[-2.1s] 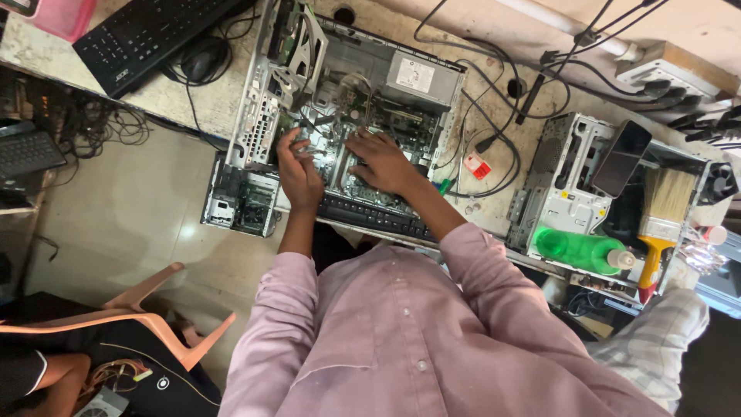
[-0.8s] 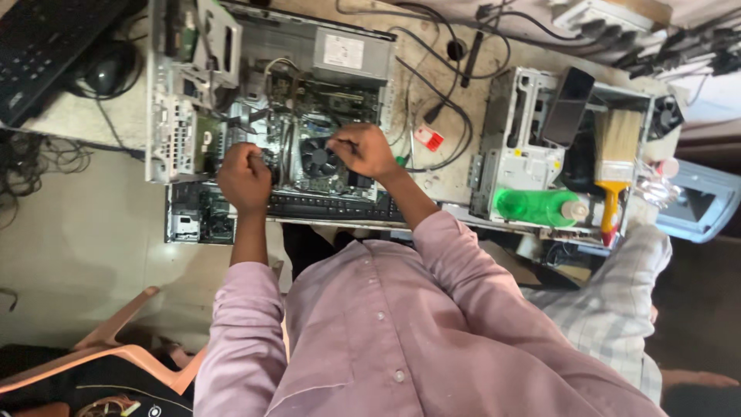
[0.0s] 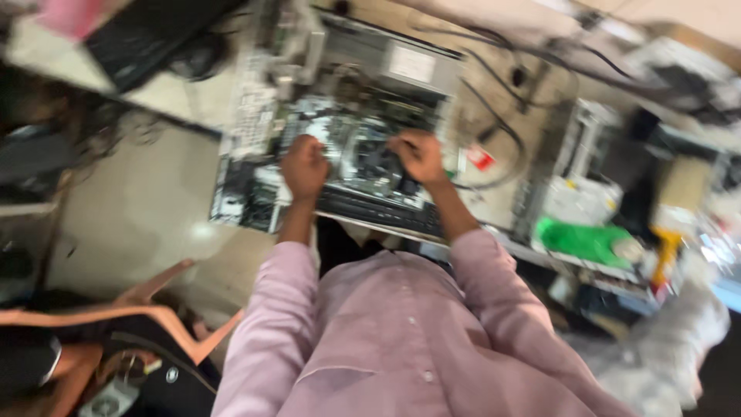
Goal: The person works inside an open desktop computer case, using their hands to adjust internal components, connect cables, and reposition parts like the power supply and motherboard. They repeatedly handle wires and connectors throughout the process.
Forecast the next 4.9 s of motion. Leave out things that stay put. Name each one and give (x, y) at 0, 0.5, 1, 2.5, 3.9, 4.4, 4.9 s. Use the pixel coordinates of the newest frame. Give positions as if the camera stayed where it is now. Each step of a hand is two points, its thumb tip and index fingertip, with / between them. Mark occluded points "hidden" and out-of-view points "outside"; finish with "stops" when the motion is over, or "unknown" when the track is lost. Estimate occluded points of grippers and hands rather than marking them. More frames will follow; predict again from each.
hinged metal drive cage: (266, 79) (266, 79) (266, 79) (305, 94) (297, 85) (324, 110) (330, 75)
left hand: (319, 144)/(319, 146) (324, 153)/(324, 149) (333, 182)/(338, 172) (333, 143)/(323, 127) (324, 160)/(304, 108) (342, 174)/(331, 126) (340, 159)/(333, 111)
right hand: (399, 142)/(394, 146) (402, 140)/(398, 145) (404, 140)/(403, 143) (439, 136)/(454, 119) (447, 131)/(465, 114) (441, 165)/(463, 151) (419, 145)/(445, 126)

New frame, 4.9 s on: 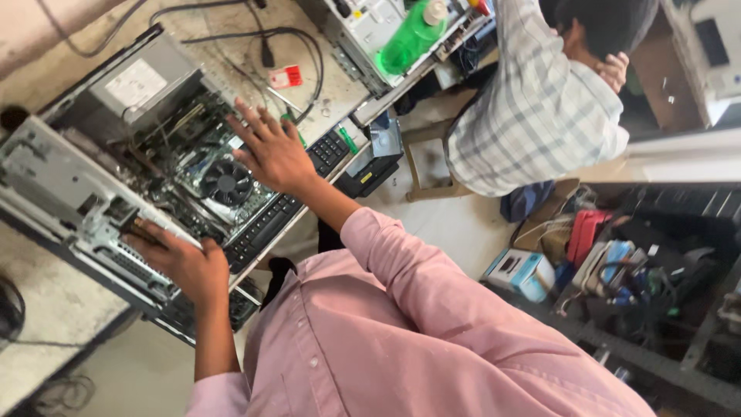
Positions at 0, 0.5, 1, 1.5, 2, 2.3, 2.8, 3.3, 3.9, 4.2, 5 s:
hinged metal drive cage: (87, 208) (58, 236) (54, 228) (69, 221) (13, 254) (19, 256) (38, 264) (43, 268) (20, 270) outside (26, 278)
left hand: (203, 239)/(139, 224) (191, 259)/(113, 246) (187, 261)/(106, 247) (184, 276)/(108, 248) (119, 342)/(59, 297) (119, 347)/(58, 301) (115, 355)/(59, 305) (111, 362)/(57, 315) (108, 365)/(46, 311) (82, 358)/outside (221, 276)/(205, 263)
right hand: (235, 155)/(230, 117) (225, 168)/(226, 144) (223, 169)/(225, 144) (226, 171)/(225, 150) (219, 171)/(216, 152) (221, 173)/(217, 156) (195, 211)/(166, 215) (155, 227)/(146, 218) (255, 176)/(252, 156) (253, 174)/(247, 154) (177, 204)/(189, 189)

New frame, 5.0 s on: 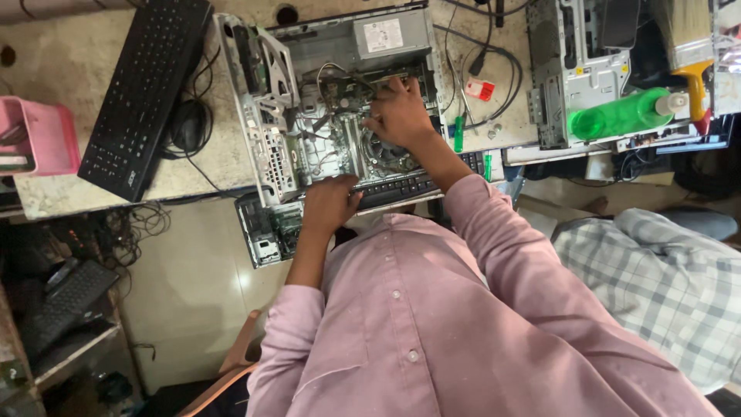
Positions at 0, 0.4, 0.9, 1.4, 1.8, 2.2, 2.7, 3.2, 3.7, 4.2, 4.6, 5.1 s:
left hand: (361, 198)/(356, 182) (353, 194)/(363, 184) (350, 195)/(362, 184) (353, 199)/(356, 190) (353, 197)/(360, 186) (351, 200)/(346, 172) (350, 197)/(345, 164) (341, 195)/(338, 153) (344, 197)/(343, 154) stops
right hand: (365, 127)/(379, 121) (352, 120)/(374, 117) (352, 120)/(367, 115) (355, 119)/(362, 111) (356, 118)/(364, 117) (356, 137)/(365, 137) stops

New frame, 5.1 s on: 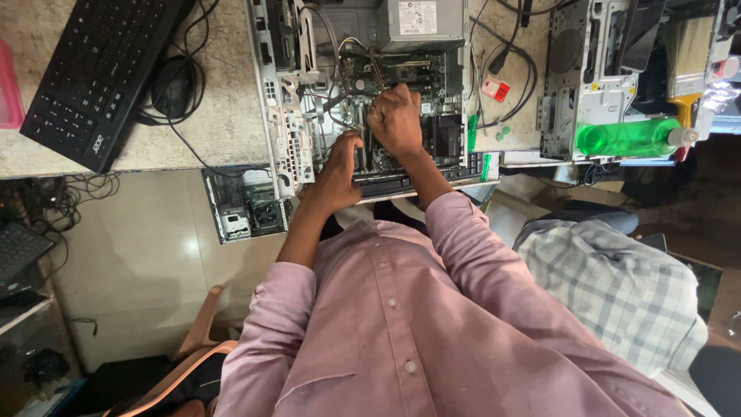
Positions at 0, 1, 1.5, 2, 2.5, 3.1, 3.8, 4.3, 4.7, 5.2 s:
black power cord with plug: (498, 63) (498, 63) (498, 63) (498, 63) (498, 63) (498, 63) (498, 63) (498, 63) (498, 63) (521, 37)
left hand: (353, 186)/(361, 143) (363, 186)/(359, 143) (351, 182)/(360, 144) (352, 183)/(360, 144) (352, 182)/(360, 143) (356, 181)/(355, 138) (372, 155)/(362, 156) (370, 160)/(362, 153) (376, 131)/(367, 140) (388, 101)/(375, 113)
right hand: (372, 114)/(380, 119) (362, 115)/(367, 116) (361, 117)/(361, 110) (362, 119)/(360, 106) (359, 119)/(359, 108) (360, 118)/(363, 117) (362, 138)/(371, 131) (363, 139)/(373, 126) (415, 87)/(416, 86) (541, 44)/(532, 34)

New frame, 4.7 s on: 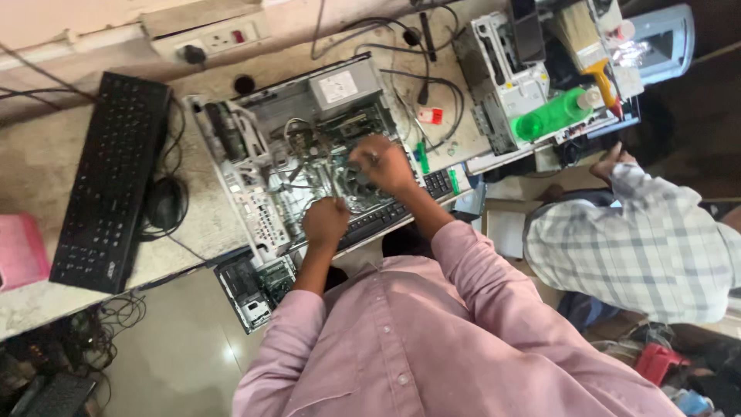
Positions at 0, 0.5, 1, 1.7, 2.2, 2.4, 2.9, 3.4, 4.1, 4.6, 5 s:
black power cord with plug: (423, 95) (433, 90) (431, 84) (402, 84) (398, 84) (395, 85) (393, 77) stops
left hand: (342, 200)/(338, 210) (342, 174)/(335, 187) (340, 171)/(334, 187) (345, 179)/(344, 197) (349, 185)/(350, 204) (349, 191)/(349, 210) (343, 271)/(342, 274) (238, 150)/(227, 136) (206, 137)/(219, 129) (195, 210)/(180, 195) (342, 213)/(338, 206)
right hand: (357, 157)/(357, 156) (453, 88)/(442, 84) (443, 86)/(440, 68) (413, 81)/(410, 66) (402, 90)/(398, 75) (402, 92)/(395, 80) (397, 145)/(412, 116) (387, 148)/(406, 119) (380, 151)/(404, 120) (381, 155)/(403, 125) (402, 147)/(408, 124)

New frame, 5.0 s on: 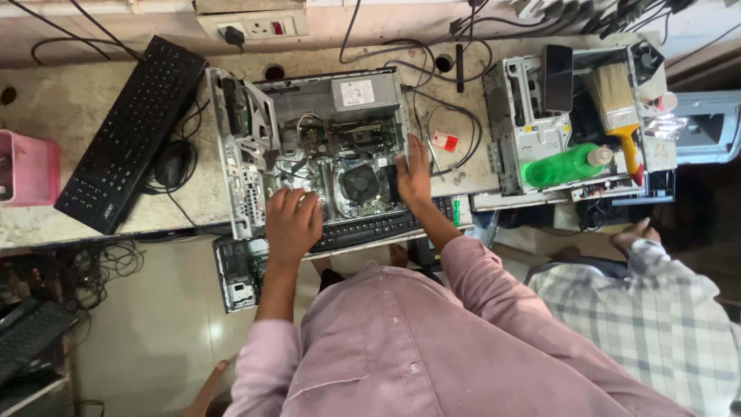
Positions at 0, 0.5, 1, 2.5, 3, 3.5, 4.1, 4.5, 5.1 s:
left hand: (317, 204)/(314, 196) (346, 194)/(337, 168) (346, 204)/(341, 171) stops
right hand: (399, 156)/(410, 134) (401, 167)/(392, 154) (395, 167)/(393, 165) (389, 175)/(399, 163) (390, 174)/(399, 163) (389, 173)/(400, 162) (386, 175)/(399, 159) (388, 174)/(399, 159) (430, 144)/(448, 136)

